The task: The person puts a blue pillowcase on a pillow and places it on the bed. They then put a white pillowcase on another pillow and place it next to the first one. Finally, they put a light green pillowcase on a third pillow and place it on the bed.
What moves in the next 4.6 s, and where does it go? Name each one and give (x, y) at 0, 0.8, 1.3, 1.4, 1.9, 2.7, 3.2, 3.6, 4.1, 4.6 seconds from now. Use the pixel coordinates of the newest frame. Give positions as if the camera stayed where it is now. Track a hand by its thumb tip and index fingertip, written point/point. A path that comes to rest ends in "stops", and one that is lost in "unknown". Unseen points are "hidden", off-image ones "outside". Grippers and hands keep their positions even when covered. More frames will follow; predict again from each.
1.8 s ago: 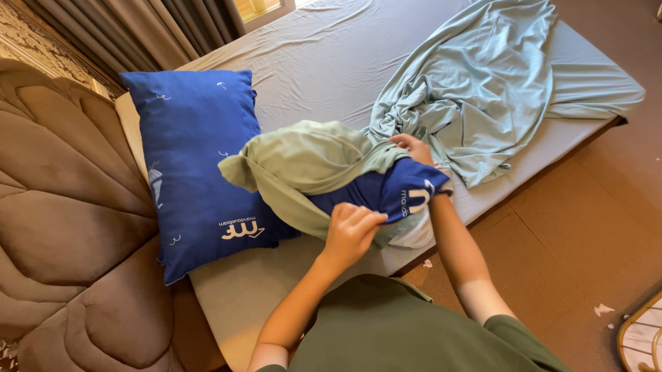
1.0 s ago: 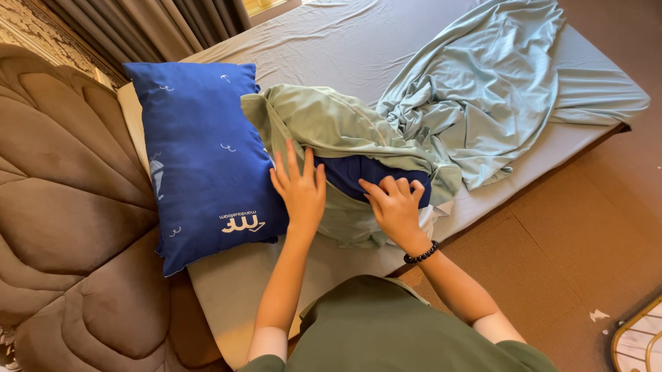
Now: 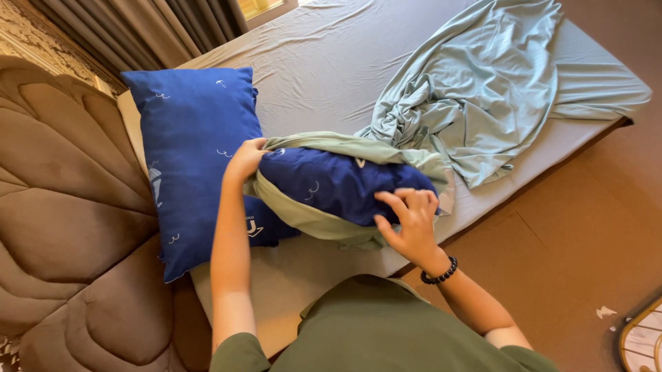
blue patterned pillow: (346, 186) (359, 209) (369, 197) (372, 197) (360, 195) (328, 214) (334, 194) (356, 190) (421, 211) (414, 226)
light green pillowcase: (336, 150) (343, 176) (338, 150) (342, 151) (353, 150) (297, 173) (301, 231) (322, 230) (327, 192) (320, 201)
left hand: (276, 151)/(277, 147) (296, 181)/(292, 173) (372, 206)/(371, 186) (384, 215)/(373, 195) (368, 195)/(353, 194) (426, 260)/(413, 255) (416, 226)/(419, 200) (268, 172)/(274, 160) (326, 175)/(326, 177) (296, 191)/(292, 198)
right hand: (375, 219)/(375, 203) (345, 234)/(346, 223) (393, 202)/(393, 183) (404, 207)/(405, 187) (459, 201)/(452, 187) (400, 197)/(398, 197) (459, 218)/(429, 188) (430, 211)/(439, 198) (365, 216)/(386, 211) (413, 230)/(427, 229)

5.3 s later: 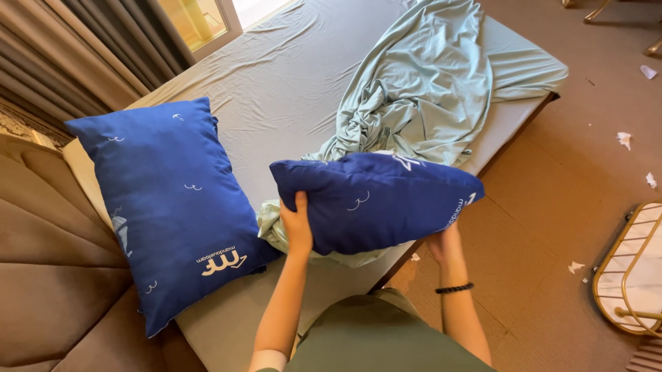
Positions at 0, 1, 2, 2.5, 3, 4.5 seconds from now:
blue patterned pillow: (372, 202) (298, 261) (288, 239) (289, 267) (297, 285) (223, 294)
light green pillowcase: (284, 232) (402, 197) (403, 206) (390, 199) (357, 176) (317, 214)
left hand: (301, 192)/(292, 185) (347, 257)/(327, 247) (382, 223)/(362, 204) (373, 218)/(363, 226) (354, 246)/(344, 260) (324, 228)/(283, 207)
right hand: (462, 201)/(451, 189) (376, 203)/(382, 206) (381, 216)/(403, 203) (390, 195)/(394, 196) (388, 147)/(392, 157) (325, 194)/(332, 188)

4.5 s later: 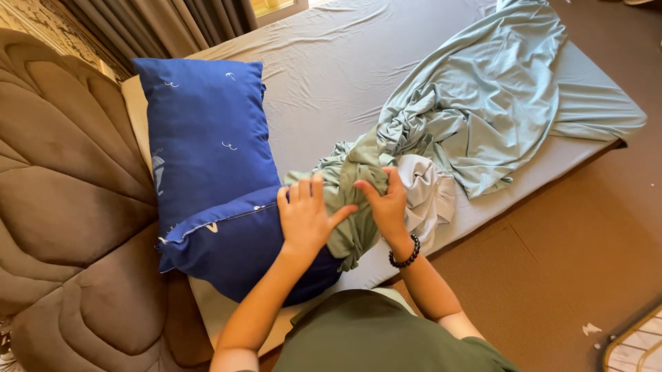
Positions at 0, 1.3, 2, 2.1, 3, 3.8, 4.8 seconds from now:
blue patterned pillow: (248, 246) (316, 241) (174, 189) (161, 186) (127, 153) (146, 120) (150, 126)
light green pillowcase: (352, 196) (375, 178) (401, 164) (390, 146) (402, 205) (395, 213) (311, 243)
left hand: (355, 211)/(322, 180) (321, 238)/(296, 228) (65, 229)/(67, 221) (52, 233)/(56, 227) (34, 253)/(55, 254) (204, 194)/(171, 189) (292, 240)/(309, 238)
right hand: (365, 179)/(372, 176) (412, 199)/(419, 187) (411, 206)/(417, 200) (407, 204)/(413, 198) (395, 220)/(405, 207) (399, 232)/(406, 223) (401, 227)/(398, 224)

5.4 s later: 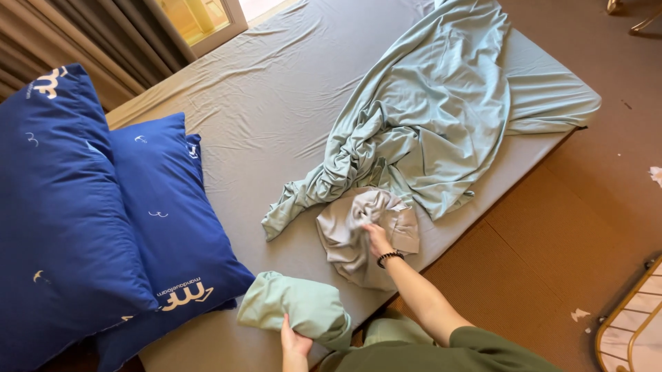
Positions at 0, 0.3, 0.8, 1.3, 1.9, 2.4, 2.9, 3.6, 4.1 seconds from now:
light green pillowcase: (295, 307) (254, 262) (237, 300) (255, 342) (276, 315) (331, 274) (521, 212) outside outside
light gray pillowcase: (364, 236) (315, 267) (312, 276) (311, 292) hidden hidden hidden hidden hidden
light green pillowcase: hidden (373, 209) (373, 209) (367, 212) (341, 340) (492, 313) outside outside outside
left hand: (284, 310)/(301, 301) (271, 301)/(290, 288) (256, 327)/(264, 310) (279, 367)/(292, 356) (314, 299)/(322, 298) (383, 271)/(381, 264) (564, 257)/(549, 236) outside outside
right hand: (360, 225)/(359, 223) (334, 311)/(328, 314) (385, 237)/(386, 236) (357, 230)/(357, 226) (335, 347)/(325, 322) (431, 310)/(426, 304) (632, 256)/(592, 244) outside outside

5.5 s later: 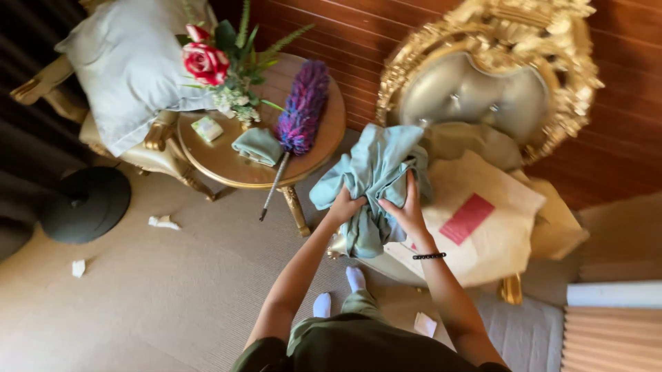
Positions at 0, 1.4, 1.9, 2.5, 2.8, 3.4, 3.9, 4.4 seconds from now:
light green pillowcase: (374, 181) (313, 180) hidden hidden hidden hidden hidden hidden
pillow in white pillowcase: (134, 67) (134, 67) (134, 67) (129, 46) (54, 75) outside outside outside
left hand: (364, 199)/(356, 176) (103, 308)/(111, 298) (51, 212)/(57, 205) (100, 139)/(107, 137) (44, 142)/(65, 159) (1, 245)/(44, 240) outside outside
right hand: (380, 201)/(407, 168) (126, 212)/(121, 211) (111, 88)/(108, 68) (79, 50)/(90, 44) (14, 54)/(30, 45) outside outside outside

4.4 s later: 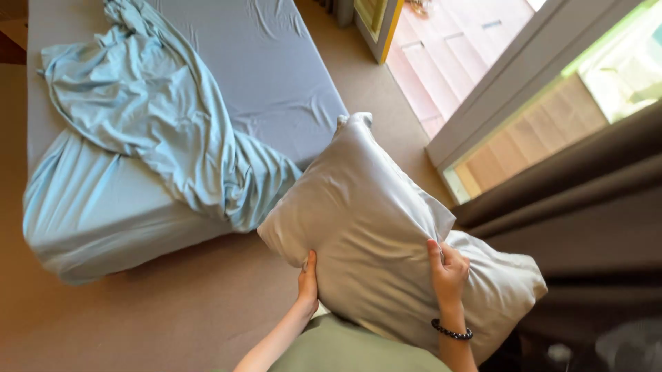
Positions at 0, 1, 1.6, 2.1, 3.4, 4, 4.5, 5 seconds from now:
pillow in white pillowcase: (388, 243) (400, 48) (330, 1) outside outside outside outside outside
left hand: (310, 255)/(316, 258) (352, 84)/(352, 98) (309, 58)/(311, 69) outside (265, 22)/(270, 42) outside outside outside
right hand: (431, 242)/(434, 256) (435, 17)/(438, 32) outside outside outside outside outside outside

